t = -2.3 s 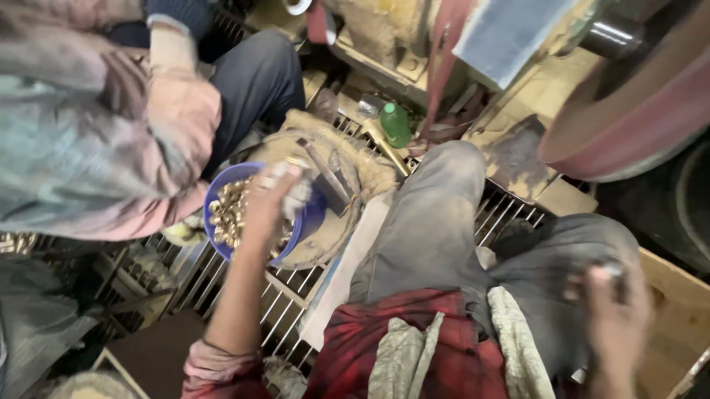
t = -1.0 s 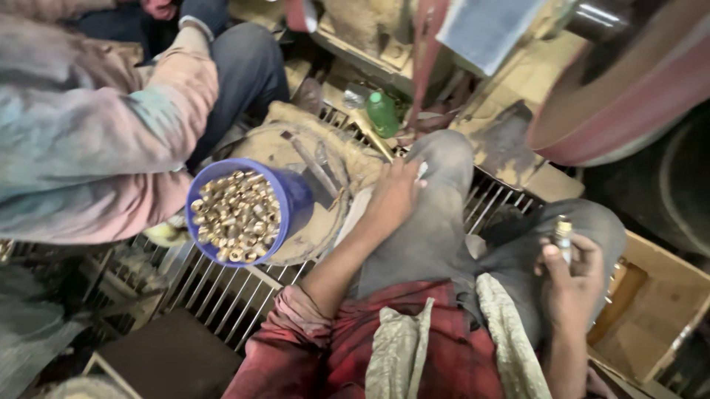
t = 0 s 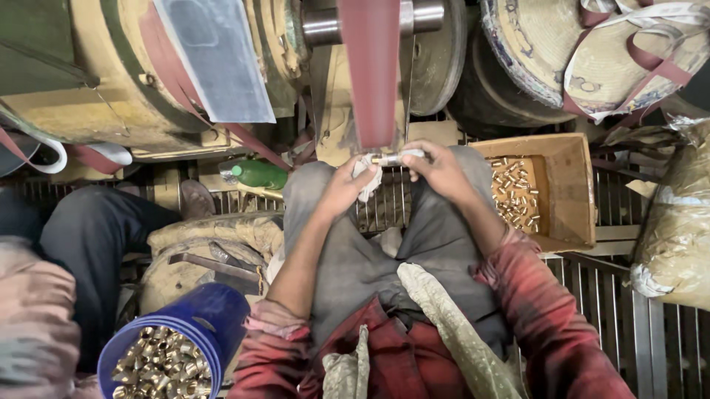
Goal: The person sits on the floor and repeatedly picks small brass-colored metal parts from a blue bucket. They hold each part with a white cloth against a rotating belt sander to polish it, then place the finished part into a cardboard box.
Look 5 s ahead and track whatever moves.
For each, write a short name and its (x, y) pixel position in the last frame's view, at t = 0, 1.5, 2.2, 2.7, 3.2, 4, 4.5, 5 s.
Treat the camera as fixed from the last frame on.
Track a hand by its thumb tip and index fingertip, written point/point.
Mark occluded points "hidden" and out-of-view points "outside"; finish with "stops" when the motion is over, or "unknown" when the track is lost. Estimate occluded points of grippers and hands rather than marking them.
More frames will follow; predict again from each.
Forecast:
left hand: (377, 165)/(379, 159) (376, 156)/(380, 153) (375, 147)/(380, 145) (376, 171)/(373, 159) (377, 152)/(377, 143) (377, 164)/(376, 156) (378, 152)/(377, 141) (376, 149)/(377, 141)
right hand: (403, 158)/(400, 152) (397, 147)/(395, 148) (391, 134)/(391, 143) (400, 162)/(399, 152) (395, 139)/(393, 144) (398, 160)/(396, 152) (392, 146)/(392, 138) (395, 134)/(392, 141)

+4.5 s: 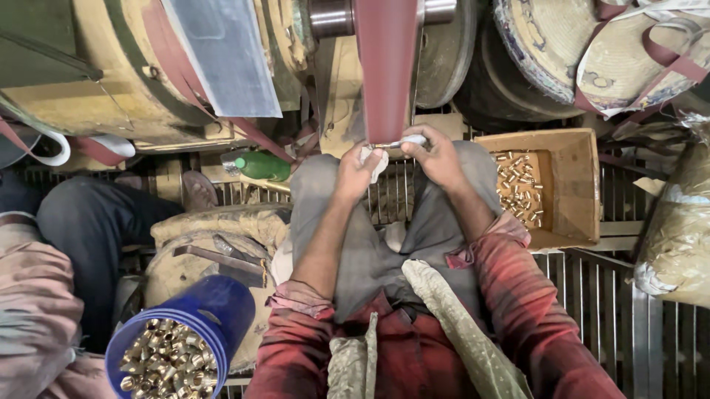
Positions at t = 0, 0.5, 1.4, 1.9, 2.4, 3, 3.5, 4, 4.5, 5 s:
white cloth: (376, 163) (376, 162) (371, 175) (324, 194) (292, 210) (142, 336) (183, 306) (229, 271) (324, 228) (262, 203)
silver metal holder rod: (410, 140) (412, 140) (411, 176) (452, 209) (553, 220) (551, 206) (552, 191) (439, 210) (381, 230) (412, 205)
small brass fitting: (383, 145) (385, 145) (385, 168) (442, 183) hidden hidden hidden hidden hidden hidden
small brass fitting: hidden hidden hidden hidden hidden hidden hidden (247, 249) (352, 223) (396, 187)
left hand: (383, 146)/(382, 134) (382, 143)/(382, 135) (380, 174)/(377, 151) (328, 198)/(323, 177) (307, 207)/(292, 194) (149, 332)/(133, 331) (167, 335)/(167, 333) (237, 256)/(234, 245) (340, 226)/(337, 214) (281, 201)/(270, 190)
right hand: (398, 140)/(398, 132) (402, 128)/(399, 135) (397, 182)/(407, 170) (459, 191)/(431, 197) (570, 199)/(552, 216) (569, 176)/(543, 191) (573, 168)/(547, 182) (428, 220)/(433, 202) (377, 239)/(372, 225) (405, 213)/(401, 199)

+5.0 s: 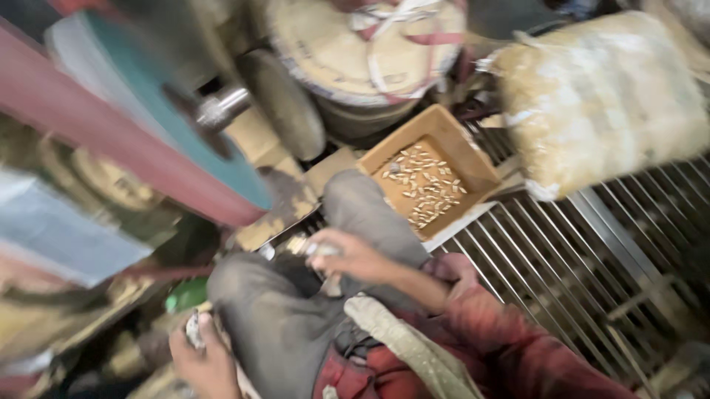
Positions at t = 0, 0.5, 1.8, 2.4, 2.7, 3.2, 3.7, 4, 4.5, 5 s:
white cloth: (195, 330) (238, 286) (278, 231) (282, 235) (281, 230) (278, 233) (281, 231) (282, 230) (280, 228) (281, 235)
silver metal holder rod: (322, 250) (328, 238) (293, 199) (300, 201) (296, 199) (294, 200) (295, 199) (297, 198) (294, 201) (298, 204)
small brass fitting: (298, 245) (301, 245) (278, 215) (281, 218) (280, 214) (277, 216) (279, 216) (281, 214) (281, 213) (276, 217)
left hand: (212, 317)/(199, 313) (248, 288)/(236, 274) (275, 214)/(282, 214) (278, 221)/(283, 220) (277, 214)/(284, 213) (275, 217)/(281, 214) (276, 216)/(283, 214) (276, 214)/(282, 212) (274, 209)/(283, 213) (276, 221)/(283, 215)
right hand: (318, 262)/(311, 251) (324, 251)/(313, 234) (283, 207)/(279, 199) (292, 208)/(291, 202) (285, 204)/(284, 199) (285, 208)/(282, 199) (286, 207)/(285, 198) (283, 199)/(285, 200) (278, 185)/(288, 202) (290, 213)/(288, 203)

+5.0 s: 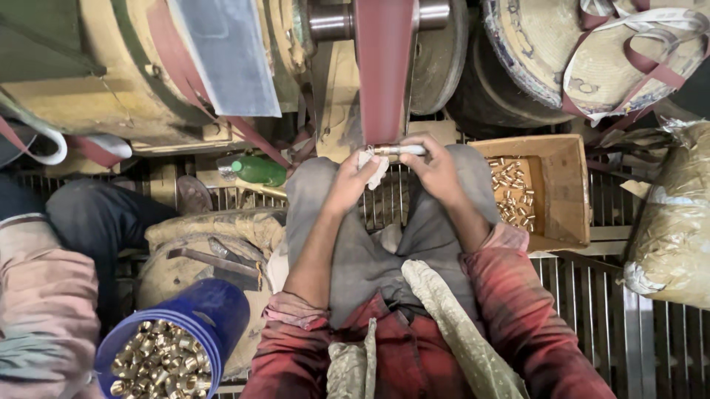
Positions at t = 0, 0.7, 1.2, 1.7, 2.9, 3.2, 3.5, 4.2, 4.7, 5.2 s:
white cloth: (375, 168) (375, 163) (375, 162) (374, 166) (166, 302) (198, 287) (231, 271) (310, 233) (354, 222) (366, 180)
silver metal holder rod: (409, 150) (411, 141) (402, 144) (409, 146) hidden hidden hidden (395, 218) (393, 222) (406, 167)
small brass fitting: (382, 150) (384, 150) (382, 146) (382, 149) (546, 189) hidden hidden hidden hidden hidden
small brass fitting: hidden hidden hidden hidden hidden hidden hidden (334, 222) (376, 216) (382, 171)
left hand: (380, 153)/(386, 151) (381, 147)/(385, 145) (384, 144)/(388, 145) (382, 147)/(387, 151) (173, 289)/(159, 283) (167, 335)/(162, 345) (176, 331)/(164, 343) (330, 235)/(328, 214) (369, 224)/(369, 206) (375, 171)/(375, 162)
right hand: (398, 154)/(400, 143) (397, 133)/(392, 136) (401, 119)/(398, 143) (396, 142)/(396, 136) (535, 192)/(534, 197) (497, 228)/(502, 236) (499, 241)/(505, 252) (391, 231)/(385, 207) (392, 222)/(380, 218) (399, 173)/(398, 161)

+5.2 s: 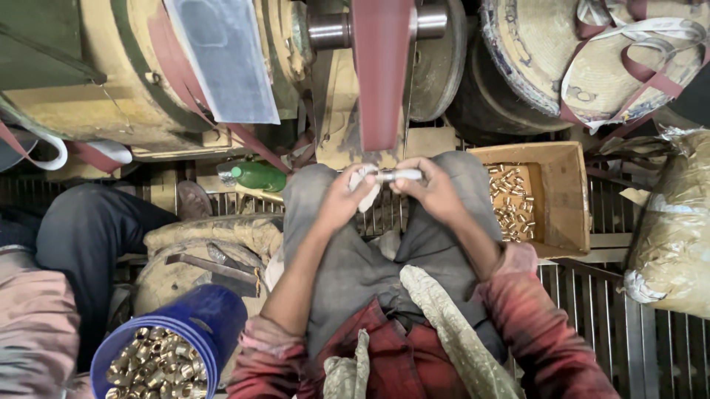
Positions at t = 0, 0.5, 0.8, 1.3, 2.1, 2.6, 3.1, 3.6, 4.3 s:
white cloth: (365, 186) (371, 170) (371, 169) (370, 180) (372, 169) stops
silver metal holder rod: (405, 174) (406, 151) (405, 148) (406, 159) (406, 147) (406, 153) (410, 148) (400, 152) (406, 150)
small brass fitting: (380, 177) (382, 155) (382, 154) (381, 163) (382, 153) stops
left hand: (373, 178)/(374, 169) (376, 151)/(379, 155) (376, 146)/(381, 151) (375, 158)/(381, 161) (377, 149)/(382, 152) (378, 156)/(379, 160) (378, 151)/(381, 158) (377, 149)/(380, 159) (379, 153)/(380, 151)
right hand: (398, 179)/(397, 167) (392, 147)/(390, 142) (390, 144)/(389, 139) (396, 158)/(396, 152) (391, 142)/(391, 142) (395, 154)/(398, 145) (398, 139)/(393, 145) (398, 126)/(394, 150) (393, 146)/(392, 142)

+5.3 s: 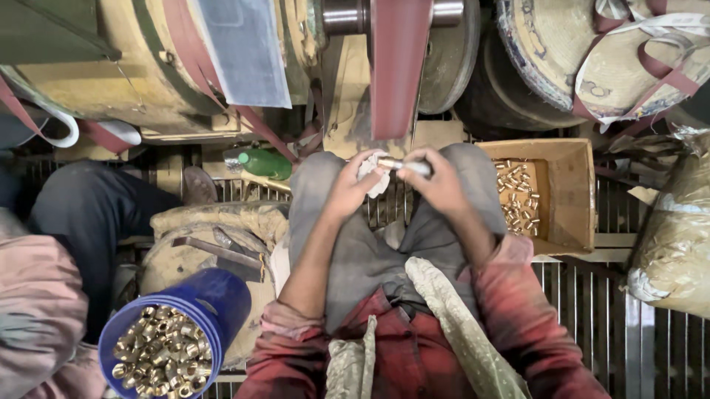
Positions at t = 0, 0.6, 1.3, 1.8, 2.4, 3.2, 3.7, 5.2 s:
white cloth: (374, 173) (246, 234) (186, 313) (193, 311) (257, 264) (342, 225) (299, 201) (378, 159)
silver metal holder rod: (415, 167) (480, 184) (541, 200) (547, 191) (388, 226) (389, 224) (423, 197) (414, 139)
small brass fitting: (387, 162) (545, 170) hidden hidden hidden hidden hidden hidden
small brass fitting: hidden hidden hidden hidden (278, 248) (364, 218) (402, 184) (389, 145)
left hand: (383, 169)/(384, 152) (254, 237)/(245, 216) (206, 306)/(193, 296) (206, 315)/(190, 321) (272, 263)/(266, 241) (355, 224)/(358, 208) (314, 207)/(292, 185) (384, 141)/(388, 143)
right hand: (399, 171)/(407, 161) (539, 177)/(537, 173) (521, 192)/(526, 200) (550, 173)/(549, 171) (383, 239)/(380, 214) (380, 230)/(377, 216) (417, 201)/(408, 190) (397, 138)/(398, 132)

